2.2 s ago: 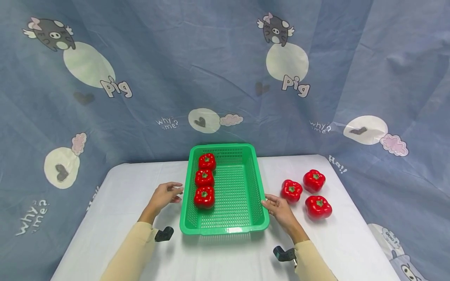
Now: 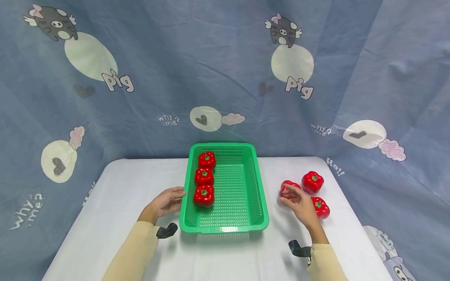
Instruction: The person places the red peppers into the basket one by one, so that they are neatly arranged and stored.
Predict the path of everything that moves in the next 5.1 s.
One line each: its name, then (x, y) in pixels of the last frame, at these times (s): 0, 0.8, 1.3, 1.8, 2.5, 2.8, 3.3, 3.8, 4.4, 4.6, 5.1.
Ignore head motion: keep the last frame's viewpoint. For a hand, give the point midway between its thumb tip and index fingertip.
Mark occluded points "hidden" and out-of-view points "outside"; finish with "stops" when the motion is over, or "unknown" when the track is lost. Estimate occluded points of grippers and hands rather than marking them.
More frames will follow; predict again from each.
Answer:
red bell pepper: (320, 208) (320, 208) (320, 208) (315, 208) (315, 208) (316, 208) (320, 208) (323, 200) (313, 188) (307, 185) (289, 175)
right hand: (275, 191) (305, 194) (307, 200) (307, 203) (306, 204) (306, 204) (311, 203) (314, 195) (304, 184) (297, 180) (279, 173)

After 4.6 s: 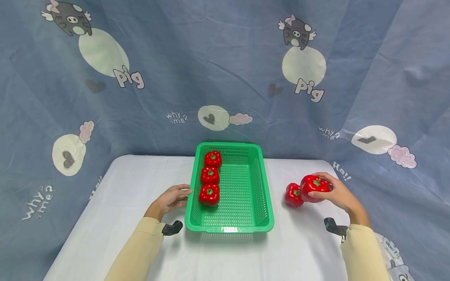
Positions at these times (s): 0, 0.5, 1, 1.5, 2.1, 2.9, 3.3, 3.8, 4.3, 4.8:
red bell pepper: (314, 188) (297, 178) (285, 171) (278, 167) (263, 160) (245, 161) (240, 162) (235, 162) stops
right hand: (304, 183) (286, 175) (276, 169) (267, 164) (253, 157) (235, 158) (230, 159) stops

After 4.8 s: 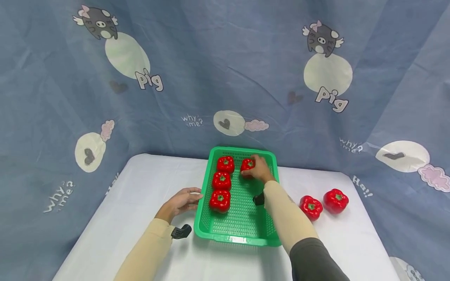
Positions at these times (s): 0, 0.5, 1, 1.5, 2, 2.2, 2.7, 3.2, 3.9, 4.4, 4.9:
red bell pepper: (310, 208) (310, 208) (310, 208) (310, 208) (310, 208) (310, 208) (310, 208) (309, 206) (308, 204) (306, 197) (303, 191)
right hand: (240, 164) (242, 163) (250, 170) (265, 175) (277, 184) (283, 187) (296, 196) (299, 201) (299, 202) (297, 194) (294, 188)

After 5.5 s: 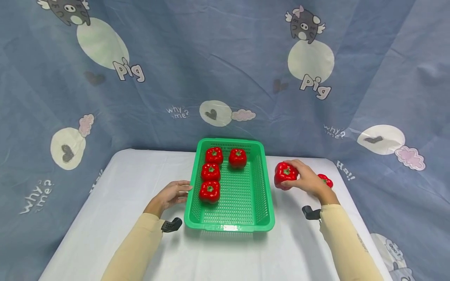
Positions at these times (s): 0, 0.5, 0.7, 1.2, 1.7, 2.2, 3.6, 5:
red bell pepper: (285, 175) (281, 172) (278, 170) (269, 169) (261, 170) (252, 172) (241, 175) (241, 176)
right hand: (276, 172) (272, 170) (269, 169) (262, 167) (253, 167) (245, 168) (234, 174) (239, 170)

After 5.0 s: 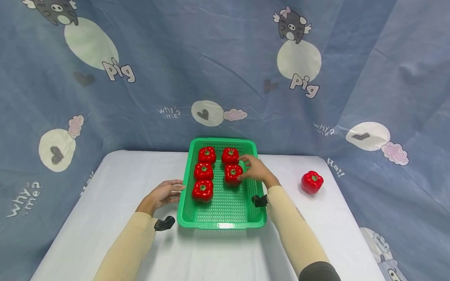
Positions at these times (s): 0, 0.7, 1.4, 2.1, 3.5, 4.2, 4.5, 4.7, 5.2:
red bell pepper: (312, 182) (312, 182) (312, 182) (311, 182) (305, 185) (293, 185) (290, 181) (287, 179) (278, 183)
right hand: (232, 168) (259, 165) (289, 170) (300, 177) (295, 181) (283, 180) (280, 176) (279, 176) (270, 180)

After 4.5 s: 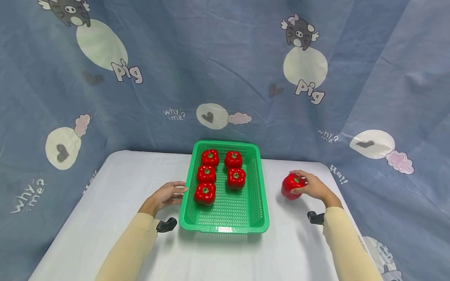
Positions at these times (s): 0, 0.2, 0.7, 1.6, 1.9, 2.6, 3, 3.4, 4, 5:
red bell pepper: (294, 186) (291, 184) (283, 187) (262, 185) (256, 187) (246, 193) (240, 195) (237, 196) (236, 199) (238, 205)
right hand: (284, 181) (282, 181) (274, 184) (252, 181) (247, 184) (236, 190) (232, 194) (230, 194) (229, 196) (230, 201)

